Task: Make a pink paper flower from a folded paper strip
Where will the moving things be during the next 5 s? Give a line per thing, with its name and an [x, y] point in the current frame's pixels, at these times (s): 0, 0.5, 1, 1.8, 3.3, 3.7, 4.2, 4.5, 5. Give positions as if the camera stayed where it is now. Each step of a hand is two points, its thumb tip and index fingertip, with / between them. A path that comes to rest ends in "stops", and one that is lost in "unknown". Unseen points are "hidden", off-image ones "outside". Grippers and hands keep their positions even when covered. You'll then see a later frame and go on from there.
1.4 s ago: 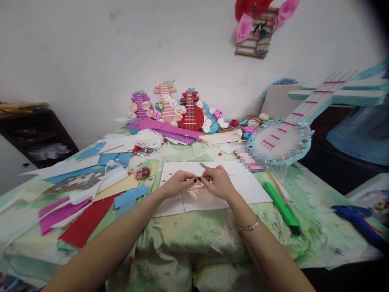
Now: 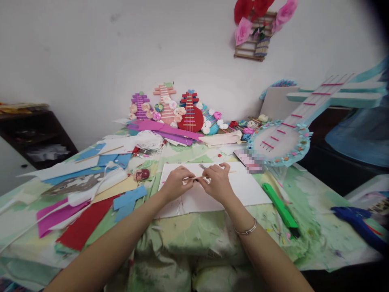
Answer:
pink folded paper flower: [194, 182] [194, 181] [195, 178] [194, 180] [193, 184] [192, 181] [196, 176] [197, 175] [197, 172]
thin wooden stick: [210, 176] [208, 176] [209, 173] [208, 175] [206, 174] [202, 172] [189, 160] stops
right hand: [200, 177]/[204, 179] [200, 175]/[205, 177] [199, 175]/[204, 176] [199, 174]/[205, 179] [198, 178]/[202, 181] [203, 175]/[201, 169] [206, 167]/[202, 164] [199, 175]/[205, 162] [195, 177]/[197, 177]

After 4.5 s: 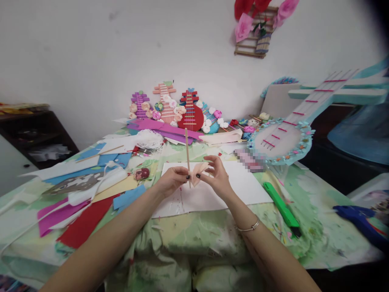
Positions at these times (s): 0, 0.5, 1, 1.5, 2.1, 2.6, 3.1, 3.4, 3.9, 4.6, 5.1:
pink folded paper flower: [196, 174] [196, 171] [197, 172] [195, 176] [195, 176] [196, 177] [196, 177] [196, 177] [196, 178] [196, 180] [197, 184]
thin wooden stick: [188, 157] [190, 158] [192, 158] [192, 158] [193, 158] [193, 160] [193, 160] [195, 160] [195, 161] [198, 162] [204, 165]
left hand: [191, 179]/[190, 175] [191, 179]/[190, 174] [192, 180]/[192, 174] [192, 178]/[191, 174] [191, 179]/[191, 175] [191, 182]/[191, 177] [191, 182]/[190, 178] [191, 184]/[190, 178] [192, 184]/[190, 179] [191, 186]/[189, 181] [193, 189]/[190, 183]
right hand: [199, 174]/[204, 161] [195, 176]/[197, 176] [197, 176]/[197, 177] [197, 176]/[198, 177] [198, 174]/[200, 174] [203, 168]/[203, 165] [204, 168]/[201, 165] [204, 168]/[200, 166] [204, 168]/[200, 166] [200, 171]/[199, 170] [200, 171]/[199, 172]

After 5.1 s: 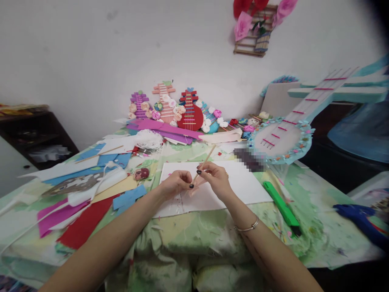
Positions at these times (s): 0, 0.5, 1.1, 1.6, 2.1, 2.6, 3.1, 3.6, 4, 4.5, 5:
thin wooden stick: [204, 165] [203, 165] [204, 165] [206, 164] [214, 164] [210, 160] [201, 171] [201, 171] [199, 172] stops
left hand: [193, 189]/[190, 183] [193, 188]/[189, 183] [193, 188]/[189, 183] [195, 187]/[190, 182] [196, 187]/[192, 183] [193, 180]/[191, 176] [198, 182]/[197, 177] [199, 184]/[195, 177] [199, 184]/[193, 180] [196, 180]/[190, 177] [196, 181]/[191, 178]
right hand: [200, 171]/[199, 172] [200, 171]/[199, 173] [199, 171]/[199, 173] [201, 170]/[200, 171] [223, 157]/[223, 159] [206, 173]/[206, 167] [198, 180]/[197, 180] [200, 177]/[200, 180] [199, 178]/[198, 176] [197, 180]/[199, 178] [195, 181]/[200, 178]

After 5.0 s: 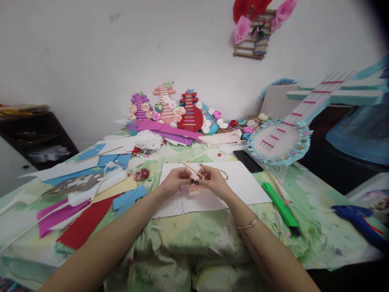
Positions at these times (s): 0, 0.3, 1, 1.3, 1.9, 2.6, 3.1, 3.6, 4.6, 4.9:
thin wooden stick: [198, 174] [199, 172] [199, 172] [200, 171] [200, 172] [201, 170] [198, 173] [198, 175] [214, 165] [209, 170]
right hand: [195, 182]/[199, 178] [197, 180]/[200, 178] [198, 177]/[202, 177] [197, 182]/[199, 176] [199, 179]/[200, 179] [198, 179]/[202, 178] [195, 183]/[197, 175] [197, 185]/[198, 175] [216, 168]/[209, 155] [208, 170]/[207, 171]

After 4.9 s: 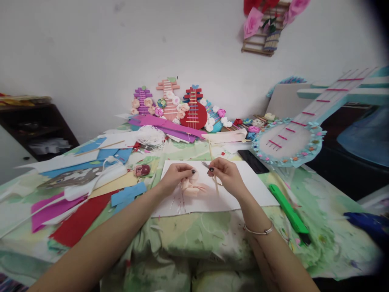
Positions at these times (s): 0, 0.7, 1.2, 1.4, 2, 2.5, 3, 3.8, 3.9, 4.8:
thin wooden stick: [214, 169] [201, 173] [202, 174] [203, 173] [202, 173] [203, 174] [202, 174] [205, 173] stops
right hand: [213, 168]/[211, 169] [209, 176]/[196, 169] [207, 175]/[195, 171] [206, 174]/[195, 170] [203, 175]/[197, 174] [203, 176]/[197, 176] [203, 175]/[201, 180] [204, 172]/[204, 177] stops

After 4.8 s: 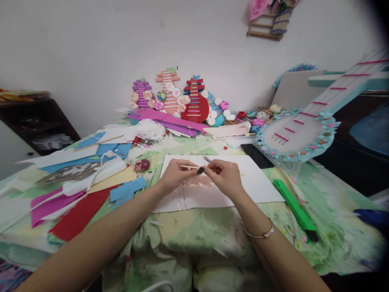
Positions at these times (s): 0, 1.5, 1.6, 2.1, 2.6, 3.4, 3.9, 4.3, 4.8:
thin wooden stick: [208, 170] [212, 167] [213, 166] [213, 168] [213, 169] [214, 170] [216, 166] [210, 157] [219, 157]
right hand: [204, 167]/[207, 172] [207, 169]/[204, 168] [207, 169]/[203, 167] [210, 171]/[206, 171] [207, 172]/[203, 171] [210, 170]/[205, 173] [208, 168]/[203, 171] [210, 163]/[207, 164] [207, 171]/[202, 165]

